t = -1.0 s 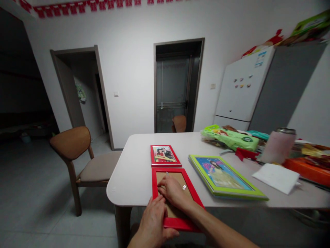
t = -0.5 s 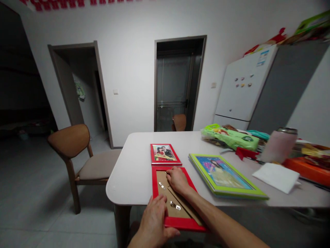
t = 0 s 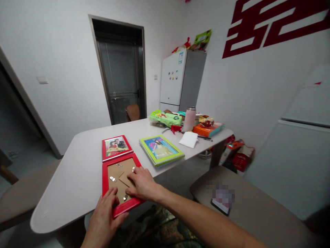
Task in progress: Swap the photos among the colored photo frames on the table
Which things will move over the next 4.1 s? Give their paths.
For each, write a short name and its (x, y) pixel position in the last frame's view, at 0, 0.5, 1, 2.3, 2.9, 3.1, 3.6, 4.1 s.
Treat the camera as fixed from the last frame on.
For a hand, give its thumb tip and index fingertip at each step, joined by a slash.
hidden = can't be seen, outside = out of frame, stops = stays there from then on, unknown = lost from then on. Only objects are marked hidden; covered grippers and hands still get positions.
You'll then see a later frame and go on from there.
red photo frame: (123, 183) (125, 199) (125, 182) (126, 182) (114, 189) stops
brown backing board: (123, 182) (116, 175) (69, 202) (23, 222) stops
purple wedding photo: hidden hidden (126, 182) (101, 191) (103, 191) (101, 191) (115, 177) (129, 179)
left hand: (124, 210)/(119, 194) (112, 189)/(105, 178) (64, 207)/(63, 198) (80, 210)/(80, 194) (90, 215)/(90, 198) (107, 210)/(107, 187) (100, 182)/(100, 173) (120, 202)/(117, 185)
right hand: (126, 191)/(129, 180) (120, 179)/(123, 173) (137, 171)/(136, 165) (143, 168)/(140, 164) (127, 176)/(126, 168) (108, 183)/(104, 178) (127, 167)/(125, 162) (135, 166)/(129, 165)

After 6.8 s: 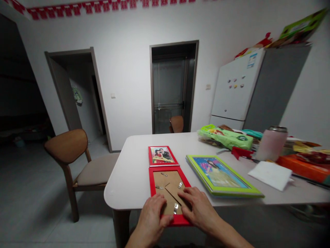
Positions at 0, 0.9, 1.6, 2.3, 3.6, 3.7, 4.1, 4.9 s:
left hand: (172, 221)/(169, 202) (177, 233)/(165, 199) (177, 233)/(168, 202) (175, 235)/(168, 201) (174, 238)/(164, 203) (173, 237)/(164, 203) (174, 238)/(165, 204) (180, 221)/(176, 193)
right hand: (185, 206)/(178, 195) (183, 189)/(182, 190) (181, 215)/(173, 215) (162, 193)/(161, 196) (165, 171)/(166, 172) (166, 172)/(167, 172) (166, 173)/(166, 175) (196, 174)/(193, 173)

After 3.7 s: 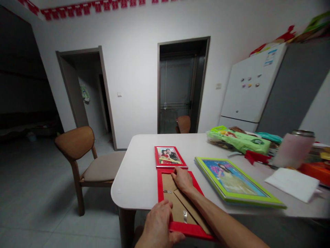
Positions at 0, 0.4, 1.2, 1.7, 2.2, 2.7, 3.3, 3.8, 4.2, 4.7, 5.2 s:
red photo frame: (182, 200) (183, 200) (184, 190) (227, 170) (236, 174) (236, 177) stops
brown backing board: (181, 200) (181, 200) (184, 190) hidden hidden hidden hidden hidden hidden hidden hidden
purple wedding photo: hidden hidden hidden (227, 169) (236, 173) (236, 176) stops
red photo frame: (170, 156) (170, 156) (170, 156) (170, 156) (170, 156) (170, 156) (184, 188) (178, 172) (171, 187) (174, 193) (178, 195)
brown backing board: hidden hidden hidden hidden hidden hidden hidden hidden (173, 187) (175, 192) (178, 195)
photo of couple with red dress: (170, 156) (170, 156) (170, 156) (170, 156) (170, 156) (170, 155) (184, 186) (174, 170) hidden hidden hidden
left hand: (183, 241)/(172, 205) (184, 242)/(173, 206) (191, 225)/(186, 196) (222, 175)/(203, 161) (232, 191)/(220, 175) (177, 183)/(174, 173) (198, 217)/(199, 197) (182, 196)/(179, 177) (164, 199)/(158, 187) (166, 213)/(170, 220) (167, 212)/(167, 205)
right hand: (173, 172)/(174, 172) (173, 173)/(173, 176) (208, 177)/(204, 175) (241, 173)/(234, 164) (252, 171)/(244, 167) (175, 170)/(170, 162) (209, 203)/(200, 193) (193, 196)/(192, 176) (180, 213)/(174, 191) (187, 209)/(178, 194) (189, 188)/(185, 191)

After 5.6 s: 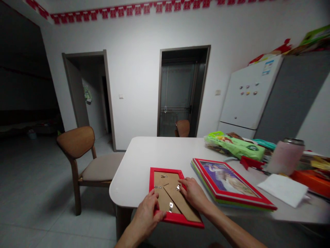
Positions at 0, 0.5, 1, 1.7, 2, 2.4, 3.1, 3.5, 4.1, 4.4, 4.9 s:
red photo frame: (172, 195) (171, 193) (170, 192) (173, 193) (176, 200) (173, 193) (179, 190) (179, 188) (180, 194) (180, 194) (177, 194)
brown backing board: (172, 194) (170, 191) (169, 190) (170, 189) (162, 181) (136, 187) (131, 188) stops
photo of couple with red dress: hidden hidden hidden hidden hidden (172, 191) (175, 187) (166, 173) (152, 189) (153, 189) (153, 186)
left hand: (164, 214)/(162, 209) (167, 226)/(162, 212) (166, 227)/(161, 212) (169, 220)/(163, 197) (152, 188)/(151, 179) (126, 188)/(126, 181) (164, 198)/(161, 183) (169, 187)/(172, 174) (137, 198)/(137, 187) (138, 199)/(138, 189) (156, 208)/(157, 187)
right hand: (180, 187)/(177, 185) (169, 205)/(167, 206) (155, 182)/(155, 184) (177, 194)/(172, 183) (167, 185)/(165, 176) (186, 189)/(186, 182) (189, 184)/(189, 172) (186, 181)/(189, 169) (192, 190)/(190, 183) (191, 190)/(189, 183) (158, 183)/(155, 180)

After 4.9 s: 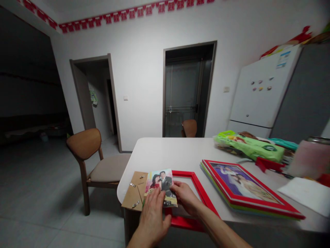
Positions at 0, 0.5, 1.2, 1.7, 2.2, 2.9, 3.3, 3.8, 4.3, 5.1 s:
red photo frame: (190, 198) (190, 198) (190, 198) (190, 198) (190, 198) (190, 198) (185, 196) (186, 195) (186, 196) (183, 196)
brown backing board: (138, 191) (138, 191) (138, 191) (138, 191) (141, 192) (170, 193) (187, 195) (186, 195) (186, 195) (183, 195)
photo of couple with red dress: (160, 188) (172, 184) (190, 193) (185, 194) (184, 195) (184, 195) hidden hidden hidden hidden
left hand: (165, 212)/(165, 190) (161, 184)/(162, 177) (176, 215)/(174, 193) (179, 218)/(174, 198) (150, 221)/(149, 194) (167, 215)/(164, 194) (183, 214)/(180, 208) (190, 230)/(181, 203) (187, 229)/(178, 200) (183, 230)/(176, 202)
right hand: (166, 186)/(163, 183) (185, 184)/(180, 177) (198, 184)/(188, 179) (192, 184)/(192, 184) (177, 189)/(176, 181) (187, 207)/(179, 195) (200, 210)/(192, 198) (192, 193)/(191, 188) (194, 203)/(190, 195) (178, 199)/(171, 191)

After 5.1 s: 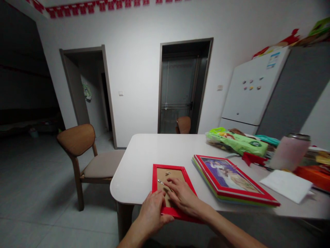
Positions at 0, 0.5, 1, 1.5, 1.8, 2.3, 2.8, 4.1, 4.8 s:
red photo frame: (230, 176) (230, 176) (230, 176) (230, 176) (230, 176) (230, 176) (235, 185) (171, 157) (171, 157)
red photo frame: (174, 189) (173, 191) (174, 196) (176, 194) (177, 165) (235, 169) (237, 174) (170, 150) (170, 150)
brown backing board: (173, 188) (173, 190) (174, 196) (176, 193) hidden hidden hidden hidden hidden
photo of couple with red dress: hidden hidden hidden hidden (181, 165) (238, 167) (239, 172) (170, 148) (170, 148)
lime green photo frame: (227, 198) (227, 198) (227, 198) (227, 198) (227, 198) (227, 198) (230, 198) (176, 165) (176, 165)
left hand: (173, 222)/(168, 195) (173, 223)/(168, 196) (172, 231)/(165, 198) (179, 227)/(180, 206) (183, 183)/(179, 176) (219, 176)/(208, 167) (224, 196)/(220, 182) (197, 136)/(175, 115) (158, 134)/(171, 150)
right hand: (170, 192)/(163, 185) (165, 185)/(160, 185) (166, 172)/(168, 174) (180, 169)/(179, 170) (189, 182)/(182, 179) (249, 167)/(238, 162) (258, 178)/(250, 183) (193, 137)/(202, 112) (178, 135)/(174, 151)

